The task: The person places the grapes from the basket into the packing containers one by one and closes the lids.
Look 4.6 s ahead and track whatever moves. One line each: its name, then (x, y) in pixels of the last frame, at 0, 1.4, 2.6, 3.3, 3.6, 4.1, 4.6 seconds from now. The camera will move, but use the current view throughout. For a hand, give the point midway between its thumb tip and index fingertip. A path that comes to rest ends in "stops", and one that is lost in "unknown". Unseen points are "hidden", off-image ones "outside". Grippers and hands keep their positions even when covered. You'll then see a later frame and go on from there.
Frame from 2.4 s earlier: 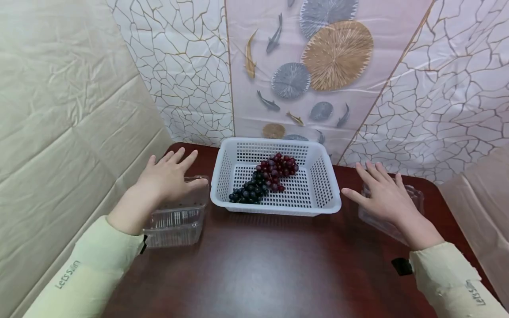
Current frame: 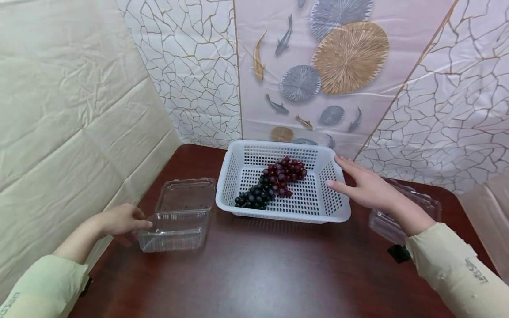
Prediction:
right hand: (336, 169) (322, 159) (304, 154) (301, 160) (300, 162) (298, 164) (296, 167)

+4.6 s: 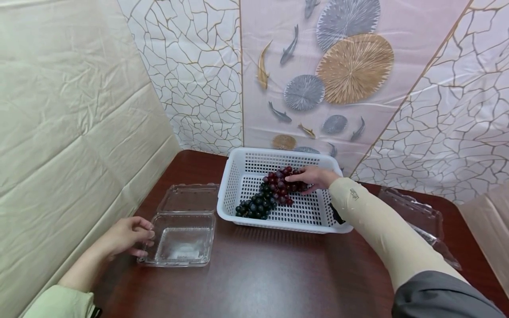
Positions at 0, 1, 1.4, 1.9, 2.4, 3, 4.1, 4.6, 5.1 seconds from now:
bunch of red grapes: (285, 183) (285, 177) (289, 168) (290, 159) (280, 156) (247, 167) (190, 213) (186, 236) (180, 243)
right hand: (298, 174) (301, 165) (307, 158) (308, 152) (298, 149) (266, 159) (205, 201) (194, 222) (188, 232)

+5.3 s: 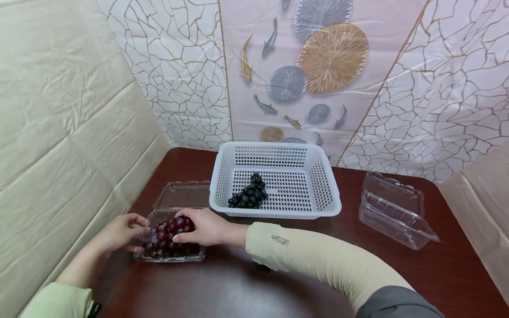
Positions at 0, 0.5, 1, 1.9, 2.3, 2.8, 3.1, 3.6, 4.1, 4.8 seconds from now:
bunch of red grapes: (171, 237) (173, 237) (174, 236) (178, 229) stops
clear plastic clamshell container: (176, 224) (176, 225) (176, 225) (177, 224) (177, 224) (177, 224) (177, 224) (177, 219) (175, 213) (168, 219)
left hand: (156, 227) (156, 228) (156, 227) (155, 215) (156, 196) (163, 190) (164, 190) (169, 188) (158, 177) (151, 183)
right hand: (181, 227) (186, 227) (193, 232) (211, 230) (215, 234) (210, 246) (207, 251) (208, 252) (206, 248) (205, 242)

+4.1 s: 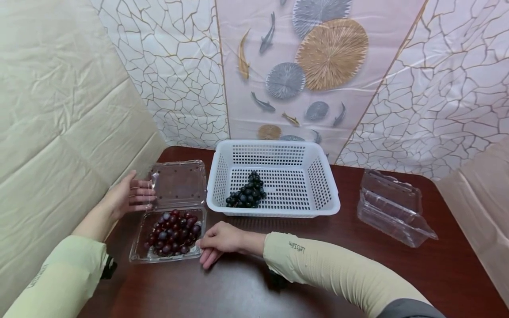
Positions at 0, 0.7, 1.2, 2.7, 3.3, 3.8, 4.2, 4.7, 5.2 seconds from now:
clear plastic clamshell container: (172, 214) (165, 219) (164, 228) (168, 230) stops
left hand: (154, 177) (147, 183) (154, 203) (159, 213) (148, 220) (142, 232) (143, 235) (144, 237) (138, 233)

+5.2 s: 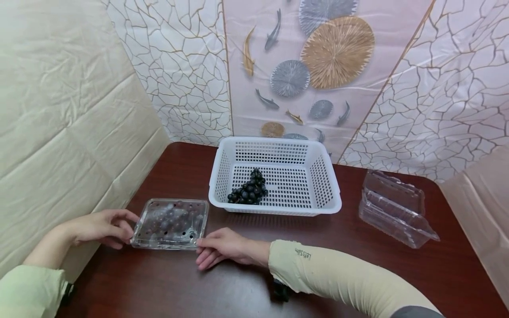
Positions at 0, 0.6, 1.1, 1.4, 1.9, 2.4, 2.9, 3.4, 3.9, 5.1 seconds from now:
clear plastic clamshell container: (171, 224) (192, 232) stops
left hand: (141, 226) (160, 198) (193, 176) (214, 169) (246, 162) (258, 165) (264, 167) (266, 168) (264, 170) (263, 176)
right hand: (203, 247) (220, 237) (245, 206) (264, 191) (302, 176) (348, 174) (395, 182) (435, 202) (447, 217) (421, 241)

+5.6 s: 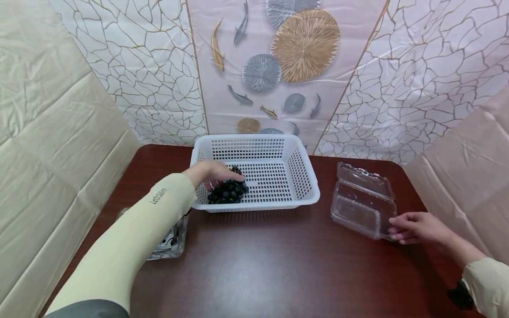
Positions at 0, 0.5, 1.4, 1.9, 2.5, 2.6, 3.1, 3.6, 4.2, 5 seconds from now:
bunch of black grapes: (229, 189) (229, 189) (231, 191) (231, 190) (235, 188) (234, 186) (232, 170) (236, 158) (256, 148) (295, 151)
left hand: (241, 176) (243, 175) (246, 187) (244, 186) (246, 179) (245, 177) (244, 160) (246, 147) (265, 137) (302, 143)

